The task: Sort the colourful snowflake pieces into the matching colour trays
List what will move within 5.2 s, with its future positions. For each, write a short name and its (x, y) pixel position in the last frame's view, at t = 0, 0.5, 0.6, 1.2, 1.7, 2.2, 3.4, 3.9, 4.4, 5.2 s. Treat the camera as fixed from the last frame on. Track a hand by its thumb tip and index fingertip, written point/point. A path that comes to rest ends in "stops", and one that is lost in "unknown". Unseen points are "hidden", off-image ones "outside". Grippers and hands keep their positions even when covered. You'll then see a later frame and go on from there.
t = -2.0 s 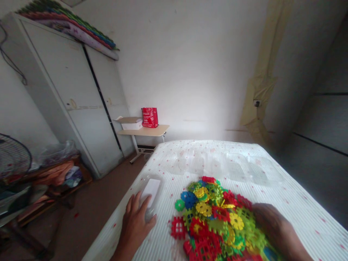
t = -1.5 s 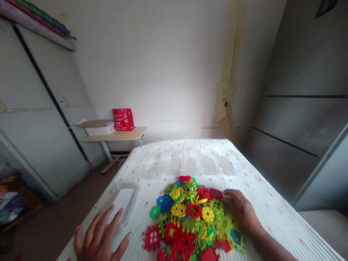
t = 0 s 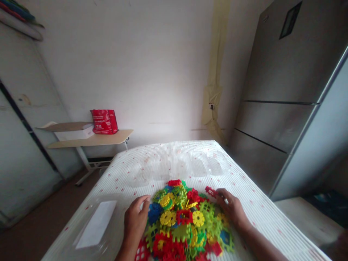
red gear piece: (211, 192) (221, 174) (223, 167) (214, 169) stops
lime green gear piece: hidden hidden hidden hidden hidden hidden (207, 202) (192, 184) (186, 187) (200, 165)
right hand: (217, 196)/(215, 196) (228, 178)/(226, 178) (228, 170)/(226, 170) (216, 170)/(214, 170) (218, 188)/(216, 188) (211, 204)/(209, 203) (209, 208)/(204, 197) (194, 190)/(193, 180) (185, 197)/(180, 187) (202, 156)/(203, 155)

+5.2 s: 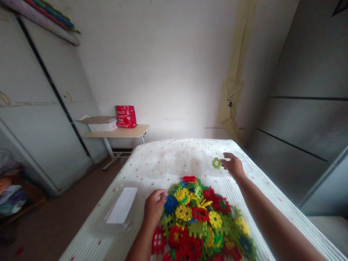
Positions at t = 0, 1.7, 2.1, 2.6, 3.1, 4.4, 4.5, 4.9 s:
blue snowflake piece: (171, 204) hidden (159, 186) (161, 166) (163, 169) stops
yellow snowflake pieces: hidden hidden hidden hidden hidden (207, 197) (208, 196) (204, 167)
right hand: (221, 155)/(221, 154) (228, 187)/(226, 186) (228, 187)/(225, 186) (229, 186)/(225, 186) (229, 188)/(225, 187) (213, 196)/(212, 201) (213, 193)/(211, 197) (208, 167)/(203, 165)

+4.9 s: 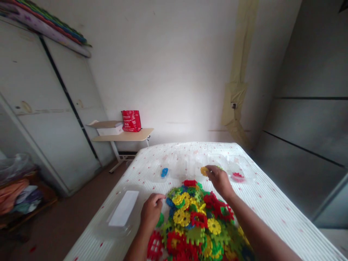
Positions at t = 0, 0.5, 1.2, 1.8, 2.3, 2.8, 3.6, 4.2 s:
yellow snowflake pieces: (205, 171) (195, 170) stops
right hand: (208, 171)/(203, 169) (218, 180)/(213, 180) (208, 187)/(202, 187) (215, 200)/(209, 196) (210, 194)/(206, 191) (209, 191)/(208, 191) (224, 204)/(213, 202) (219, 209)/(211, 199)

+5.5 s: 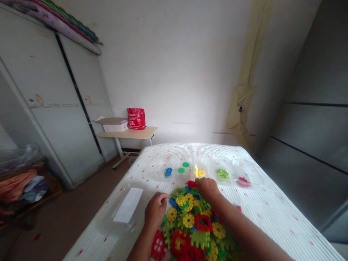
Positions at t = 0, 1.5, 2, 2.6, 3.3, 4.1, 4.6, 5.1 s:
red square piece: (192, 184) (244, 176) (244, 176) hidden hidden hidden hidden hidden
red toothed piece: hidden (232, 210) (239, 209) (248, 174) (248, 174) hidden hidden hidden
red toothed piece: hidden hidden (247, 238) (247, 238) (242, 236) (248, 173) (244, 176) (244, 176)
left hand: (163, 200)/(169, 198) (165, 198)/(168, 198) (165, 198)/(167, 197) (164, 198)/(168, 198) (165, 199)/(168, 197) (165, 199)/(168, 198) (167, 200)/(172, 196) (183, 207)/(183, 196)
right hand: (199, 184)/(198, 186) (237, 211)/(235, 209) (248, 213)/(243, 209) (254, 171)/(253, 172) (254, 247)/(245, 232) (254, 175)/(256, 173) (238, 195)/(237, 196) (232, 199)/(231, 203)

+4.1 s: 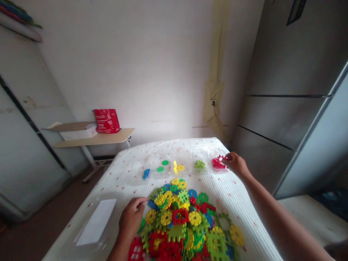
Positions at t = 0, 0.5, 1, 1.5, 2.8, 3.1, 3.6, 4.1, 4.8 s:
yellow snowflake piece: hidden (161, 200) (161, 200) (161, 199) (162, 196) (160, 197) (161, 189) (176, 166) (181, 165)
left hand: (142, 203)/(147, 201) (145, 203)/(150, 199) (161, 206)/(162, 196) (159, 205)/(162, 195) (156, 199)/(161, 196) (152, 198)/(157, 196) (159, 184)/(161, 187) (172, 163)/(169, 159) (144, 205)/(149, 202)
right hand: (223, 161)/(225, 160) (212, 182)/(211, 183) (207, 187)/(207, 191) (208, 187)/(207, 191) (208, 187)/(207, 191) (208, 187)/(207, 191) (209, 186)/(207, 191) (208, 186)/(207, 190) (202, 200)/(202, 193)

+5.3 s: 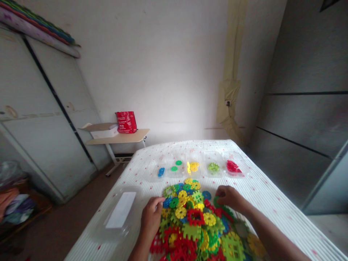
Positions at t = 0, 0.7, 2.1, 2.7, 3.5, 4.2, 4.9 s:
green snowflake piece: (218, 202) (178, 170) stops
lime green toothed piece: hidden hidden (189, 176) (214, 167) (214, 167) (214, 167) hidden
lime green square piece: hidden hidden (199, 196) (199, 196) (199, 196) (216, 156) (213, 166)
left hand: (161, 202)/(165, 200) (160, 204)/(165, 200) (186, 182)/(188, 180) (194, 170)/(193, 167) (161, 201)/(164, 200) stops
right hand: (221, 201)/(218, 199) (183, 162)/(182, 162) (224, 191)/(222, 192) (225, 191)/(221, 192) (207, 200)/(199, 193) (218, 156)/(220, 155) (207, 196)/(203, 189)

